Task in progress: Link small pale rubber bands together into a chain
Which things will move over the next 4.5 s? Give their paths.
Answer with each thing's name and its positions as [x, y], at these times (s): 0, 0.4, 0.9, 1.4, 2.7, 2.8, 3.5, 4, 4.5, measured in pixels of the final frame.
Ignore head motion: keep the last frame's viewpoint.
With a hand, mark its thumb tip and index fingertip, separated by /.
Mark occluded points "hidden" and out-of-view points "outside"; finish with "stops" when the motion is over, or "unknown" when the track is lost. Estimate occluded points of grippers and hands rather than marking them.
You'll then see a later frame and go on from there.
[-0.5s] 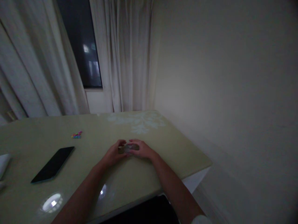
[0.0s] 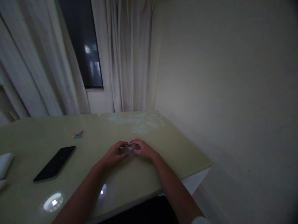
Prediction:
clear plastic box: [129, 149] [129, 147] [129, 146] [132, 141] [159, 128] [159, 128] [159, 128] [148, 133] [127, 146]
left hand: [129, 153]/[129, 145] [129, 153]/[130, 146] [128, 150]/[130, 142] [127, 151]/[132, 151] [127, 147]/[128, 147] [127, 147]/[128, 148] [119, 143]/[124, 141] [126, 147]/[126, 141] [125, 153]/[124, 142]
right hand: [133, 151]/[128, 146] [129, 153]/[128, 145] [129, 148]/[127, 143] [134, 147]/[129, 146] [127, 148]/[124, 140] [128, 148]/[126, 143] [153, 135]/[156, 128] [143, 140]/[144, 135] [128, 155]/[125, 150]

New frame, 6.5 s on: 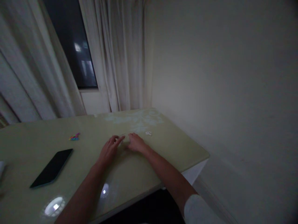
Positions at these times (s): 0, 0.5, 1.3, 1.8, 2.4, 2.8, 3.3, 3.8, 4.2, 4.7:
clear plastic box: [119, 142] [118, 144] [116, 147] stops
pile of pastel rubber bands: hidden [125, 146] [133, 145] [136, 142] [135, 141] [136, 143] [136, 142] [136, 142] [135, 146] [135, 147]
left hand: [116, 146]/[124, 138] [111, 144]/[112, 132] [118, 144]/[116, 137] [139, 145]/[137, 141] [136, 145]/[135, 140] [136, 147]/[134, 142] [136, 142]/[135, 139] [133, 147]/[136, 138] [136, 146]/[134, 144] [131, 139]/[132, 136]
right hand: [124, 149]/[126, 137] [120, 154]/[124, 140] [133, 146]/[129, 143] [137, 144]/[135, 144] [136, 142]/[133, 139] [135, 144]/[133, 138] [137, 141]/[133, 140] [137, 145]/[135, 137] [136, 146]/[132, 146] [136, 139]/[134, 137]

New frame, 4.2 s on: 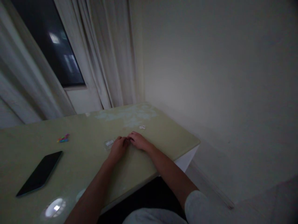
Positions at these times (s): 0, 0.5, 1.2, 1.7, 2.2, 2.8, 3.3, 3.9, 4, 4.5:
left hand: [130, 141]/[128, 139] [124, 134]/[125, 131] [137, 204]/[145, 190] [125, 210]/[134, 191] [123, 200]/[131, 188] [122, 141]/[127, 141] [121, 144]/[123, 144] [121, 148]/[126, 147] [120, 149]/[125, 146] [124, 152]/[126, 148]
right hand: [130, 140]/[127, 141] [129, 134]/[127, 132] [131, 132]/[129, 131] [131, 132]/[129, 131] [128, 138]/[128, 136] [124, 133]/[123, 132] [125, 134]/[123, 132] [124, 134]/[124, 133] [125, 135]/[125, 135] [126, 141]/[126, 141]

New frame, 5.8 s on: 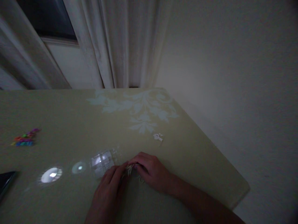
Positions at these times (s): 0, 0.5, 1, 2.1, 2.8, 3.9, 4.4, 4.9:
pile of pastel rubber bands: [132, 169] [135, 170] [135, 170] [138, 166] [139, 166] [137, 171] stops
left hand: [125, 176]/[128, 166] [126, 180]/[128, 162] [122, 177]/[123, 169] [122, 185]/[133, 174] [123, 186]/[136, 173] [114, 186]/[130, 172] [111, 187]/[128, 175] [123, 173]/[124, 172]
right hand: [134, 166]/[127, 165] [136, 166]/[128, 160] [134, 175]/[131, 159] [144, 160]/[133, 157] [141, 161]/[138, 161] [136, 162]/[137, 160] [136, 169]/[136, 167] [138, 165]/[140, 163]

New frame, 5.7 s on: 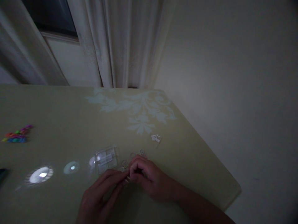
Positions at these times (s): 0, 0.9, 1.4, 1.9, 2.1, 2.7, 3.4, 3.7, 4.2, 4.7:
pale rubber band chain: [127, 179] [125, 179] [126, 181] [123, 184] [121, 186] [125, 184] [128, 188] [125, 183] [130, 187] [127, 180]
left hand: [122, 183]/[127, 176] [123, 183]/[124, 179] [122, 184]/[127, 179] [120, 184]/[121, 182] [118, 185]/[119, 185] [121, 186]/[122, 183] [123, 190]/[129, 185] [121, 186]/[124, 182] [125, 186]/[131, 184] [124, 181]/[126, 178]
right hand: [130, 179]/[133, 181] [139, 167]/[139, 166] [134, 175]/[136, 174] [134, 172]/[134, 172] [137, 179]/[138, 176] [140, 185]/[139, 181] [130, 188]/[133, 184] [132, 163]/[131, 160] [128, 169]/[129, 166] [129, 167]/[136, 163]

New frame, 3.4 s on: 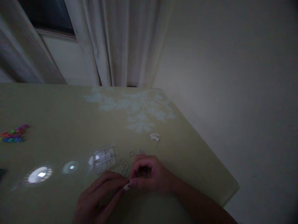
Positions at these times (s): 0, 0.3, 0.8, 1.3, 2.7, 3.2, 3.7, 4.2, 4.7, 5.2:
pale rubber band chain: [127, 186] [124, 182] [129, 185] [125, 179] hidden hidden hidden [128, 173] [103, 157] hidden
left hand: [121, 188]/[127, 184] [120, 185]/[123, 180] [124, 185]/[130, 183] [123, 179]/[125, 177] unknown
right hand: [128, 186]/[131, 182] [131, 162]/[130, 159] [127, 167]/[128, 164] [128, 165]/[135, 162] [135, 156]/[136, 157] [137, 154]/[135, 156] [133, 163]/[131, 158] [128, 177]/[127, 172] [135, 161]/[134, 159] [136, 156]/[134, 157]

